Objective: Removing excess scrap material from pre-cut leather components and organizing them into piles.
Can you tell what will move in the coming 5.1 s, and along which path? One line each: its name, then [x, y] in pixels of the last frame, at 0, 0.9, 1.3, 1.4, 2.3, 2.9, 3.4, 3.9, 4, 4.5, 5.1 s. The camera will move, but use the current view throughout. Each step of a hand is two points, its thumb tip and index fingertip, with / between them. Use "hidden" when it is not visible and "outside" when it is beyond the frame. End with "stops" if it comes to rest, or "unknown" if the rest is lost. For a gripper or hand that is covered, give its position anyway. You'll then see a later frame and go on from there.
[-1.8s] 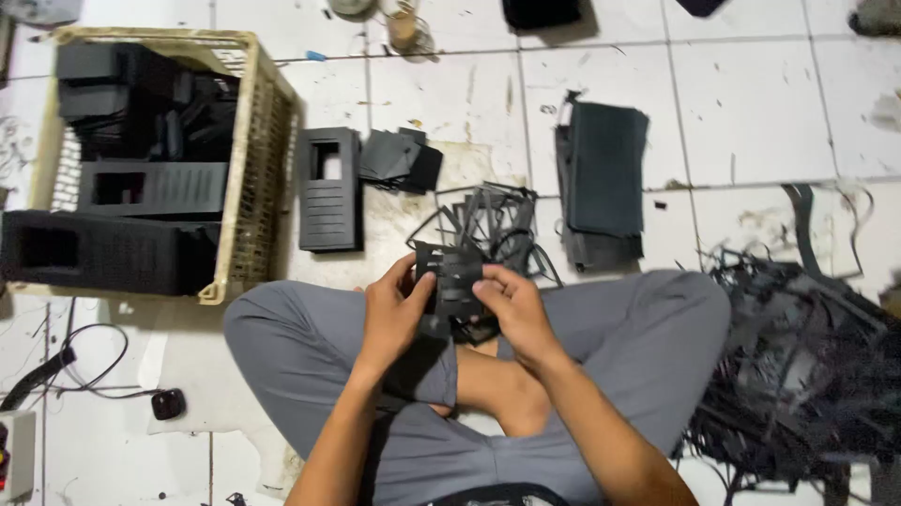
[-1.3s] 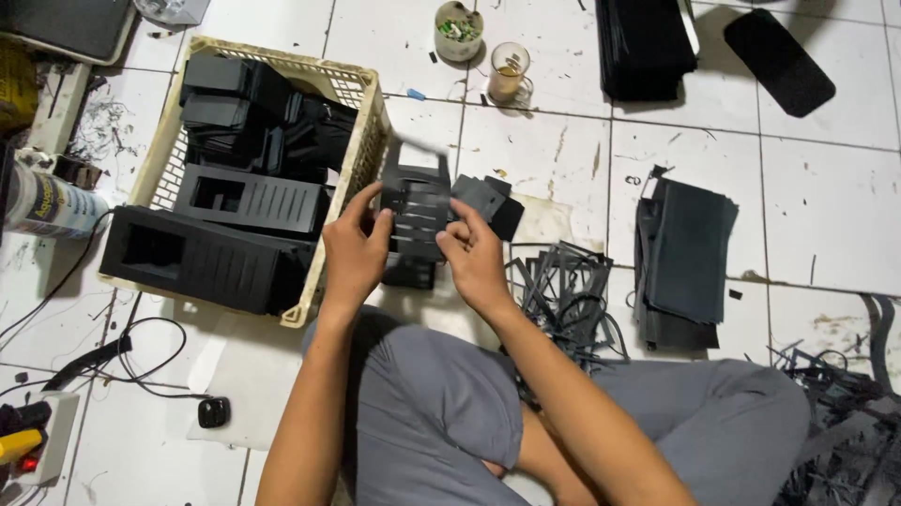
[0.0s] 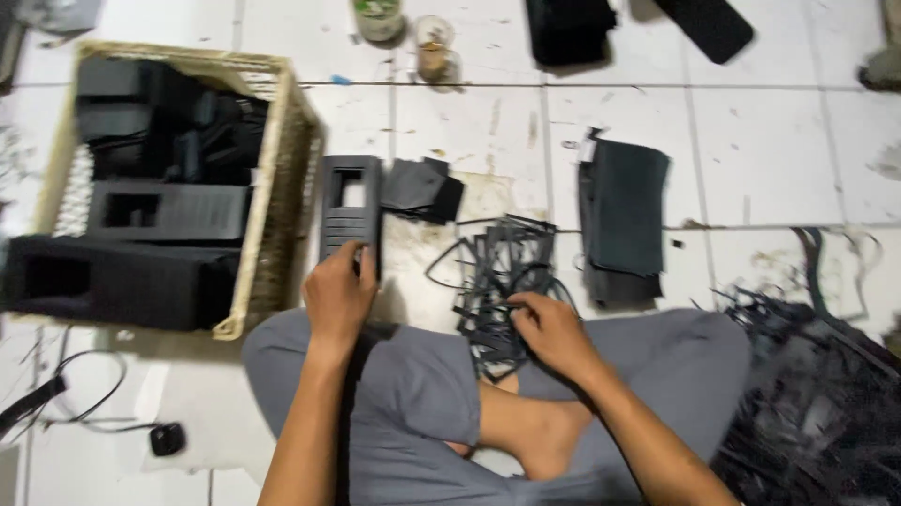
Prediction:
dark slotted leather panel with window: [626, 207] [638, 208] [647, 202] [653, 196] [507, 295] [513, 305] [525, 303] [517, 307] [523, 297] [520, 286] [515, 304]
small black leather square cutout: hidden hidden hidden hidden hidden hidden hidden hidden [466, 251] [398, 179] [399, 176]
left hand: [365, 253]/[364, 249] [523, 277]/[532, 275] [525, 279]/[536, 277] [530, 279]/[539, 277] [501, 292]/[491, 277] [503, 286]/[497, 270] [503, 285]/[527, 294] [487, 274]/[487, 273] [468, 268]/[466, 269] [431, 208]/[412, 198] [516, 290]/[519, 290]
right hand: [523, 316]/[510, 305] [618, 269]/[615, 259] [647, 248]/[644, 241] [661, 243]/[656, 235] [542, 273]/[532, 258] [514, 282]/[524, 264] [530, 277]/[536, 271] [529, 275]/[540, 268] [539, 269]/[551, 263] [550, 265]/[553, 257] [534, 273]/[560, 235]

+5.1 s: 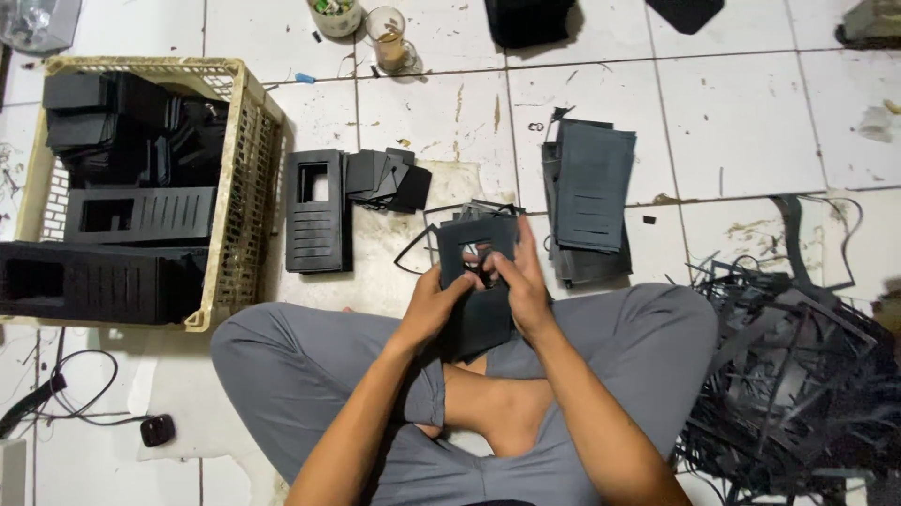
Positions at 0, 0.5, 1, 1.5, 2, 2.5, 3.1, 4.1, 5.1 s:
dark slotted leather panel with window: [476, 288] [487, 282] [473, 286] [462, 287] [445, 287] [449, 289] [458, 293] [467, 294] [432, 335]
thin leather border scrap: hidden hidden hidden [507, 244] [494, 258] [494, 274] [506, 268] [462, 357] [428, 275]
left hand: [479, 275]/[484, 274] [488, 258]/[501, 260] [472, 269]/[466, 277] [446, 257]/[450, 259] [424, 249]/[427, 248] [413, 251]/[416, 242] [455, 264]/[459, 277] [450, 260]/[455, 271] [398, 241]/[403, 247]
right hand: [497, 257]/[523, 218] [492, 278]/[494, 243] [497, 261]/[489, 252] [513, 248]/[500, 248] [515, 256]/[511, 264] [500, 280]/[508, 288] [519, 242]/[518, 257] [471, 274]/[460, 264] [443, 356]/[444, 367]

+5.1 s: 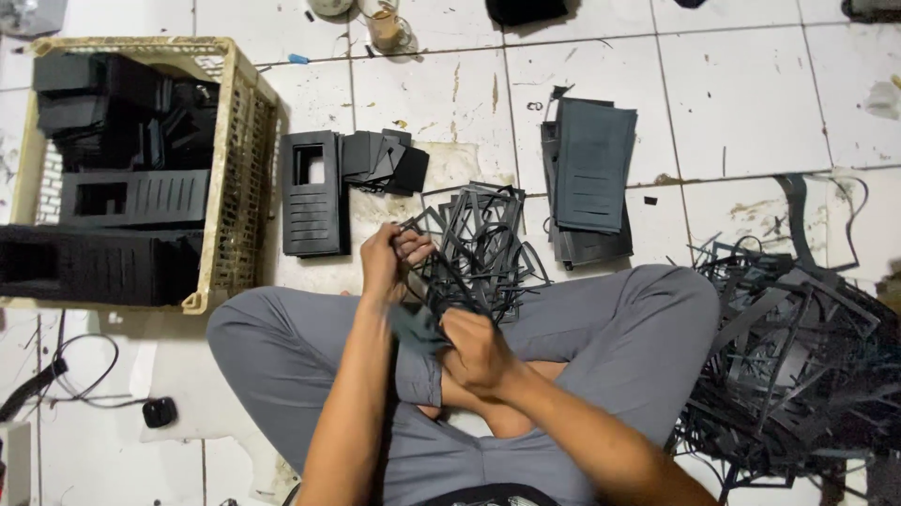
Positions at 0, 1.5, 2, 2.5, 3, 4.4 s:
dark slotted leather panel with window: [429, 316] [545, 260] [582, 249] [497, 271] [455, 258] [568, 244]
plain black leather panel with window: hidden [554, 259] [587, 252] [501, 273] [456, 258] [615, 187]
thin leather border scrap: [427, 257] [452, 263] [467, 230] hidden hidden hidden
left hand: [395, 223]/[401, 230] [470, 262]/[465, 277] [456, 235]/[434, 219] [449, 241]/[476, 252] [438, 245]/[432, 221] [575, 219]/[577, 212]
right hand: [441, 337]/[442, 348] [589, 236]/[572, 273] [627, 222]/[619, 257] [515, 234]/[503, 254] [463, 258]/[469, 237] [626, 203]/[638, 194]

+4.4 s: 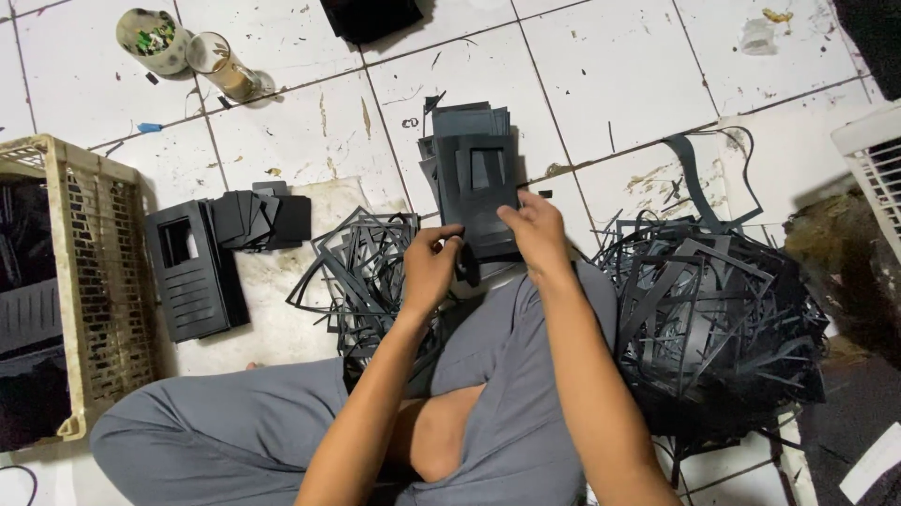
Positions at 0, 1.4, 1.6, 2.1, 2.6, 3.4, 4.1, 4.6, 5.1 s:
dark slotted leather panel with window: [453, 264] [350, 302] [351, 312] [346, 302] [349, 296] [345, 292] [345, 296] [359, 299] [346, 289]
plain black leather panel with window: [481, 198] [427, 215] stops
left hand: [453, 238]/[457, 228] [339, 306]/[340, 307] [344, 304]/[343, 301] [330, 296]/[330, 288] [345, 298]/[346, 294] [343, 297]/[347, 294] [334, 291]/[337, 291] [349, 300]/[349, 307] [349, 299]/[349, 295]
right hand: [501, 210]/[518, 195] [366, 298]/[367, 302] [361, 305]/[363, 303] [357, 304]/[363, 297] [345, 312]/[362, 316] [355, 299]/[362, 309] [355, 302]/[359, 301] [377, 292]/[379, 296] [372, 291]/[371, 295]

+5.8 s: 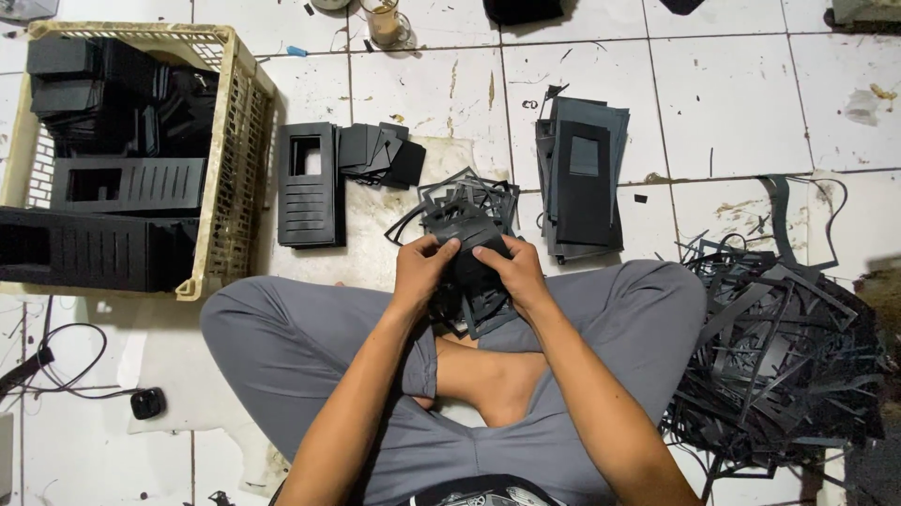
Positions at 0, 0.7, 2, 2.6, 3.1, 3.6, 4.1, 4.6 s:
dark slotted leather panel with window: [470, 250] [466, 247] [464, 235] [459, 233] [452, 250] [463, 230] stops
left hand: [462, 243]/[457, 249] [460, 240]/[457, 240] [466, 249]/[463, 251] [467, 249]/[466, 253] [481, 272]/[469, 253] [457, 224]/[456, 249] [452, 239]/[457, 240] [461, 243]/[460, 254]
right hand: [474, 255]/[477, 249] [474, 252]/[476, 254] [478, 252]/[478, 255] [485, 252]/[481, 250] [469, 249]/[462, 225] [497, 239]/[489, 224] [483, 234]/[487, 222] [469, 241]/[472, 244]

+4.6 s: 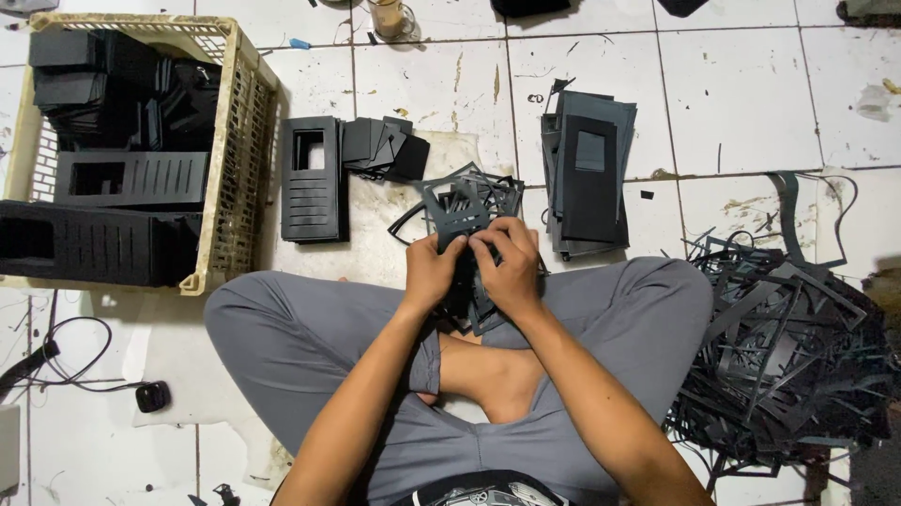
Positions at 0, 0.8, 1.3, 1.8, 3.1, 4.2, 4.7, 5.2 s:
dark slotted leather panel with window: [459, 225] [462, 226] [455, 223] [457, 225] [471, 222] [312, 167] [307, 181] [299, 178]
left hand: [463, 239]/[462, 250] [470, 247]/[469, 238] [458, 240]/[453, 225] [459, 240]/[454, 222] [477, 275]/[486, 233] [284, 195]/[279, 178] [278, 203]/[276, 196] [377, 230]/[380, 218]
right hand: [471, 237]/[474, 240] [483, 238]/[483, 237] [485, 261]/[483, 261] [460, 270]/[462, 271] [479, 239]/[490, 215] [339, 195]/[344, 170] [347, 208]/[347, 196] [507, 295]/[514, 267]

